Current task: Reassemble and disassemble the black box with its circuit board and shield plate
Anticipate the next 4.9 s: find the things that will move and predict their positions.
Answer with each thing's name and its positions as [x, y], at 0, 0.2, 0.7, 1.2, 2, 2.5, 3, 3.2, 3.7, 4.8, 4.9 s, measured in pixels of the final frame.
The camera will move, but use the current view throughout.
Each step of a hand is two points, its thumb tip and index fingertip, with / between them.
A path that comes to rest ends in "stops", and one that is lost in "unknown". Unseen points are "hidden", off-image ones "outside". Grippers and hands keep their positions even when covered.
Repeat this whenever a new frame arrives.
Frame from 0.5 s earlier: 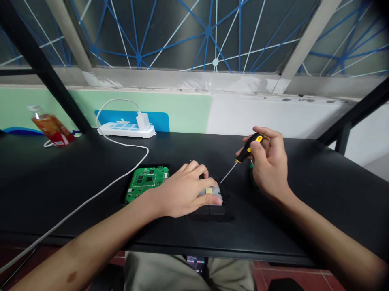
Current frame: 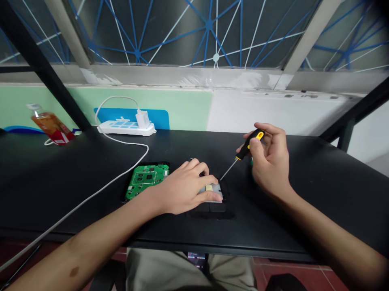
black and yellow screwdriver: [244, 151] [243, 151] [242, 151] [230, 151] [234, 154] [232, 155] [235, 155] [239, 157] [238, 157] [236, 155] [234, 154]
left hand: [222, 199]/[218, 186] [222, 198]/[217, 186] [222, 196]/[217, 186] [221, 198]/[213, 183] [211, 229]/[212, 178] stops
right hand: [250, 138]/[253, 126] [249, 137]/[253, 126] [251, 143]/[254, 121] [233, 153]/[236, 122] [247, 146]/[241, 128] [234, 150]/[240, 129] [249, 145]/[242, 126] [231, 151]/[242, 130] [229, 156]/[242, 130] [250, 152]/[251, 120] [238, 154]/[250, 119]

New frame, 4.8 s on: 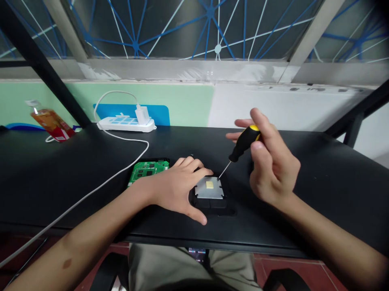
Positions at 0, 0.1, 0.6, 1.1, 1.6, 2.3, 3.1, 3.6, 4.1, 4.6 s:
black and yellow screwdriver: [238, 150] [236, 149] [234, 151] [235, 154] [235, 154] [236, 154] [236, 154] [240, 153] [233, 144] [233, 146]
left hand: [209, 226]/[213, 175] [209, 226]/[213, 176] [209, 225]/[213, 174] [208, 225]/[213, 174] [208, 224]/[213, 174] [206, 227]/[213, 174] [207, 226]/[214, 175] [211, 225]/[213, 173] [181, 158]/[178, 155] [185, 165]/[182, 163]
right hand: [253, 147]/[255, 113] [240, 149]/[254, 111] [236, 151]/[246, 116] [229, 154]/[245, 122] [227, 155]/[241, 122] [235, 151]/[244, 121] [229, 152]/[237, 127] [238, 151]/[252, 117] [232, 144]/[244, 126] [232, 146]/[243, 127]

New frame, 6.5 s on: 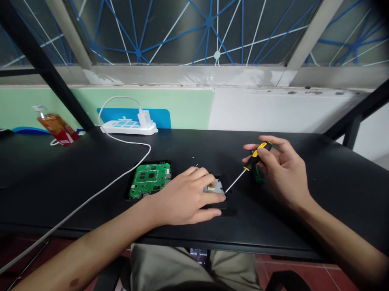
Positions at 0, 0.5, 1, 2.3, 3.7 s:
black and yellow screwdriver: [252, 162] [252, 163] [252, 163] [242, 168] [239, 168]
left hand: [222, 214]/[223, 201] [221, 208]/[221, 201] [220, 209]/[222, 201] [220, 210]/[219, 200] [213, 228]/[212, 179]
right hand: [255, 146]/[258, 140] [256, 147]/[260, 140] [255, 147]/[259, 140] [250, 170]/[247, 143] [246, 165]/[246, 136]

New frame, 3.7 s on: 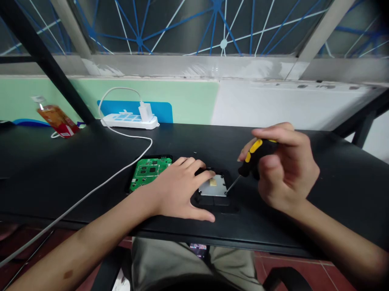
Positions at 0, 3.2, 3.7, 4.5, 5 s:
right hand: [255, 160]/[259, 128] [262, 159]/[278, 121] [262, 160]/[277, 123] [247, 160]/[265, 134] [240, 159]/[261, 132]

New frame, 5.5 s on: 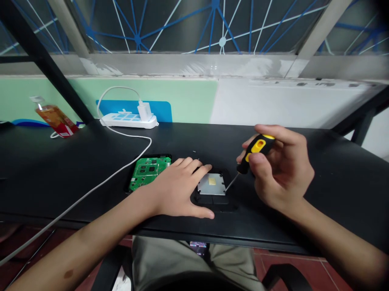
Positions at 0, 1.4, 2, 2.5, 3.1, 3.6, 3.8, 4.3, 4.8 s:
black and yellow screwdriver: [247, 162] [224, 149] [230, 152] [229, 153] stops
small black screw: hidden [196, 162] [201, 180] stops
left hand: [215, 220]/[211, 168] [186, 155]/[186, 145] [190, 164]/[195, 165] [189, 172]/[195, 185] [188, 174]/[194, 186] [187, 176]/[196, 187] [188, 177]/[197, 188] [187, 177]/[198, 189] [189, 178]/[200, 190]
right hand: [242, 158]/[259, 128] [225, 150]/[242, 134] [234, 141]/[240, 129] [232, 142]/[239, 131] stops

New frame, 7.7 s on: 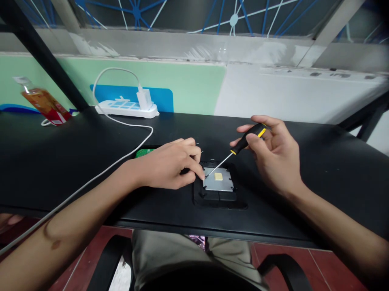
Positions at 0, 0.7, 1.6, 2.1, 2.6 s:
black and yellow screwdriver: [239, 145] [244, 149] [212, 138] [222, 139] [229, 147]
small black screw: [206, 176] [206, 178] [203, 176] [209, 177] [214, 176]
left hand: [194, 172]/[205, 183] [192, 170]/[205, 183] [191, 170]/[203, 182] [209, 191]/[213, 164] [205, 214]/[220, 167]
right hand: [245, 135]/[252, 120] [250, 141]/[263, 121] [210, 152]/[201, 110] [215, 147]/[212, 113] [211, 153]/[221, 118]

